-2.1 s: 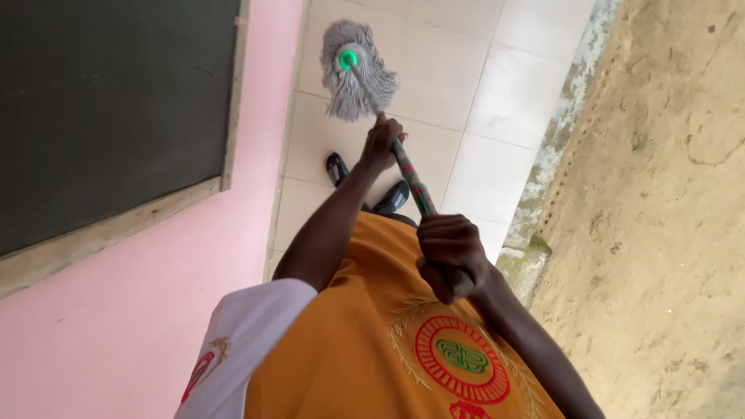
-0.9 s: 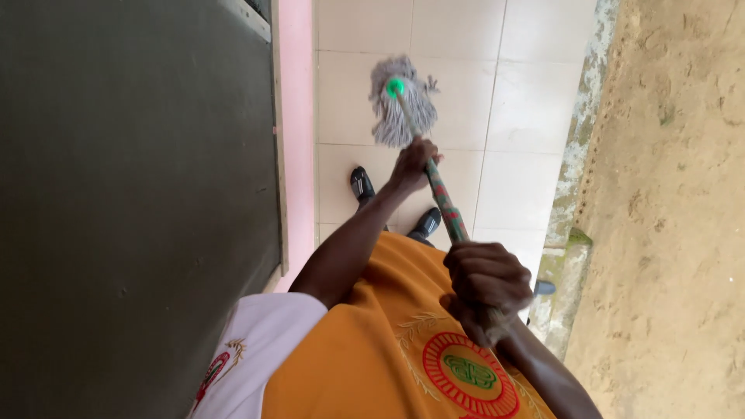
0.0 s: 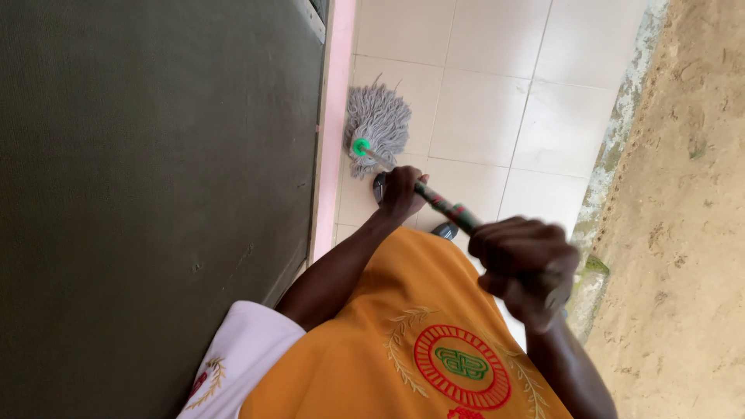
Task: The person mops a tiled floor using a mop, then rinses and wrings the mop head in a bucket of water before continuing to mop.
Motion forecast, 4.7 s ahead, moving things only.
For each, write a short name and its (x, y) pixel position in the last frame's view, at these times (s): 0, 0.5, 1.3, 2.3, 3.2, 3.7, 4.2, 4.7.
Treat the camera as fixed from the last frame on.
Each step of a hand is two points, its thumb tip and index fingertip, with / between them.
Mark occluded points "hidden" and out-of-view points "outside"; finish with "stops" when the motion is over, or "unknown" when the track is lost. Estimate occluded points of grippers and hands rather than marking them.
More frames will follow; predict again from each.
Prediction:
grey string mop with green floral handle: (424, 192) (426, 159) (577, 298) (584, 265) (607, 136) (605, 172) (646, 288) (697, 336)
left hand: (428, 179)/(418, 178) (424, 145)/(416, 145) (548, 271)/(529, 272) (552, 235)/(543, 230) (578, 139)/(560, 142) (559, 168)/(541, 168) (594, 267)/(579, 259) (625, 300)/(610, 291)
right hand: (494, 274)/(507, 284) (466, 270)/(488, 269) outside (642, 389)/(674, 401) (631, 200)/(662, 221) (724, 273)/outside (741, 400)/outside outside

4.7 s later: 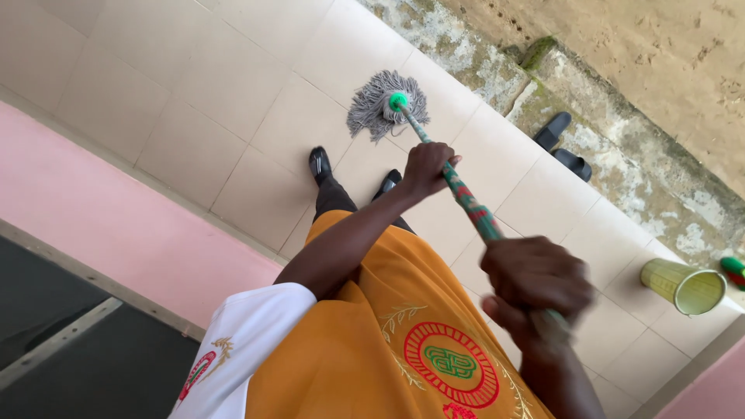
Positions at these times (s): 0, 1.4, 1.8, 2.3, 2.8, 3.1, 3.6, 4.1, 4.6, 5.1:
grey string mop with green floral handle: (452, 178) (305, 23) (328, 32) outside outside (455, 19) (451, 20) (394, 50) (382, 72) (242, 105)
left hand: (458, 159)/(445, 166) (346, 50)/(336, 61) (373, 63)/(359, 72) (329, 27)/(319, 21) (393, 26)/(384, 22) (460, 54)/(451, 51) (447, 54)/(434, 64) (388, 75)/(377, 83) (412, 81)/(399, 90) (282, 88)/(278, 104)
right hand: (482, 296)/(515, 310) (262, 14)/(293, 23) (267, 19)/(288, 22) (236, 20)/(271, 29) (391, 12)/outside (497, 22)/(533, 9) (510, 24)/(553, 13) (477, 42)/(506, 20) (361, 122)/(398, 103) (235, 176)/(250, 154)

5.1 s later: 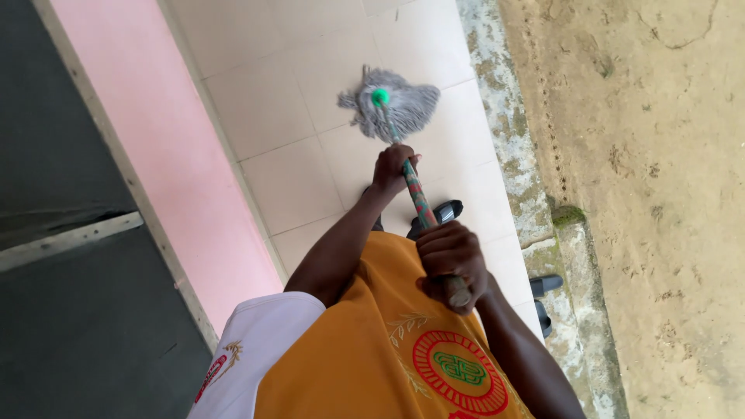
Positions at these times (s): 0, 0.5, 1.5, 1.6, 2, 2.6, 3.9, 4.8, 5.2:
grey string mop with green floral handle: (410, 173) (419, 194) (521, 144) (519, 142) (485, 68) (498, 81) (631, 409) outside outside
left hand: (419, 155)/(407, 163) (427, 183)/(413, 188) (500, 135)/(484, 145) (498, 131)/(483, 141) (478, 74)/(464, 82) (495, 118)/(482, 118) outside/(574, 383) outside outside
right hand: (425, 276)/(451, 272) (454, 284)/(492, 276) (611, 219)/(627, 238) (600, 215)/(625, 232) (540, 110)/(558, 133) (506, 59)/(536, 71) (512, 359)/(529, 366) outside outside

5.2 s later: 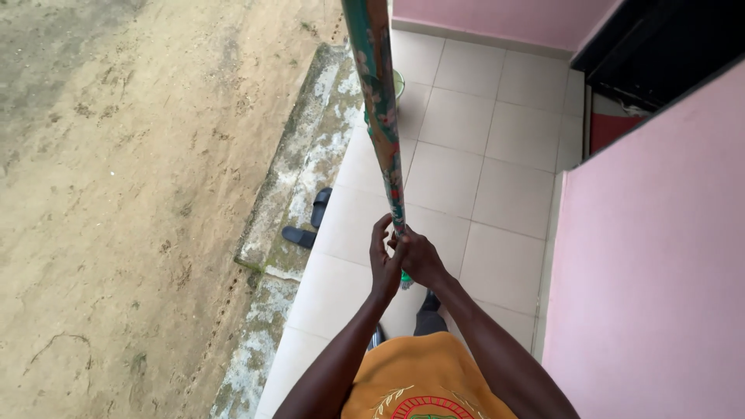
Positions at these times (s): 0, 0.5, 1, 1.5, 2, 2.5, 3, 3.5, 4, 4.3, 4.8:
grey string mop with green floral handle: (396, 204) (413, 106) (410, 23) outside outside outside outside outside outside outside outside
left hand: (405, 235)/(397, 214) (426, 110)/(428, 122) (419, 23)/(420, 41) outside outside outside outside outside outside outside outside
right hand: (393, 245)/(395, 240) (428, 186)/(433, 126) (427, 84)/(428, 39) (400, 21)/(396, 10) outside outside outside outside outside outside outside

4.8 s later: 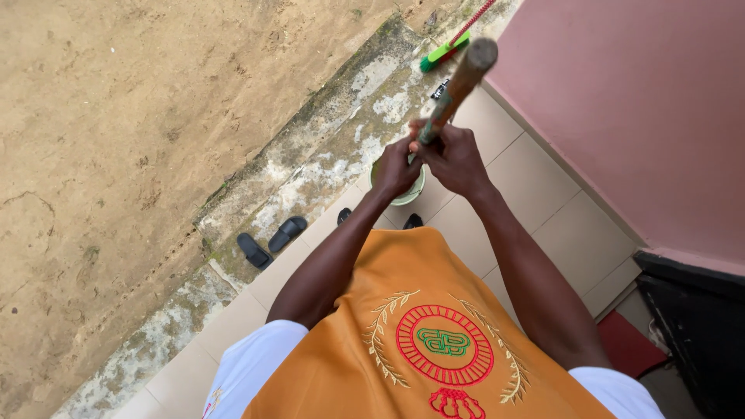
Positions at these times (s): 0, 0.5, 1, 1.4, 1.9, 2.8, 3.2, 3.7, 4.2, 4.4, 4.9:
grey string mop with green floral handle: (431, 130) (407, 147) (407, 131) (410, 122) (410, 145) (324, 183) (338, 201) (347, 208) (342, 251) (351, 225) (384, 205)
left hand: (421, 154)/(423, 146) (411, 167)/(410, 161) (411, 148)/(407, 135) (413, 140)/(416, 129) (401, 165)/(408, 155) (370, 168)/(368, 165) (381, 179)/(378, 172) (383, 182)/(381, 178) (373, 190)/(383, 201) (387, 168)/(391, 178) (385, 161)/(391, 186)
right hand: (409, 148)/(413, 127) (402, 170)/(404, 149) (398, 149)/(405, 133) (386, 141)/(410, 119) (390, 168)/(396, 155) (402, 172)/(407, 161) (400, 212)/(404, 186) (395, 202)/(398, 190) (381, 201)/(380, 203) (384, 194)/(376, 199) (385, 195)/(379, 194)

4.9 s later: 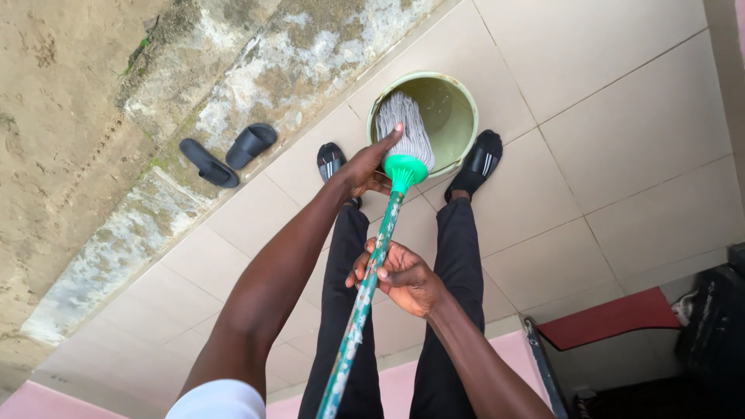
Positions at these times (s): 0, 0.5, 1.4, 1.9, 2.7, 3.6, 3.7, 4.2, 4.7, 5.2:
grey string mop with green floral handle: (378, 250) (393, 238) (398, 237) (397, 239) (400, 231) (412, 242) (408, 239) (391, 248) (395, 245) (414, 232)
left hand: (395, 127)/(401, 158) (411, 130)/(428, 136) (387, 160)/(444, 156) (405, 171)/(413, 173) (440, 164)/(413, 153) (429, 153)/(447, 160) (418, 149)/(450, 153) (390, 172)/(437, 168) (385, 182)/(420, 181) (433, 181)/(426, 181)
right hand: (379, 276)/(370, 249) (403, 225)/(384, 251) (445, 153)/(410, 137) (432, 126)/(410, 126) (418, 119)/(444, 103) (474, 123)/(439, 120) (473, 132)/(433, 135) (455, 148)/(436, 113) (429, 130)/(428, 128) (412, 130)/(413, 117)

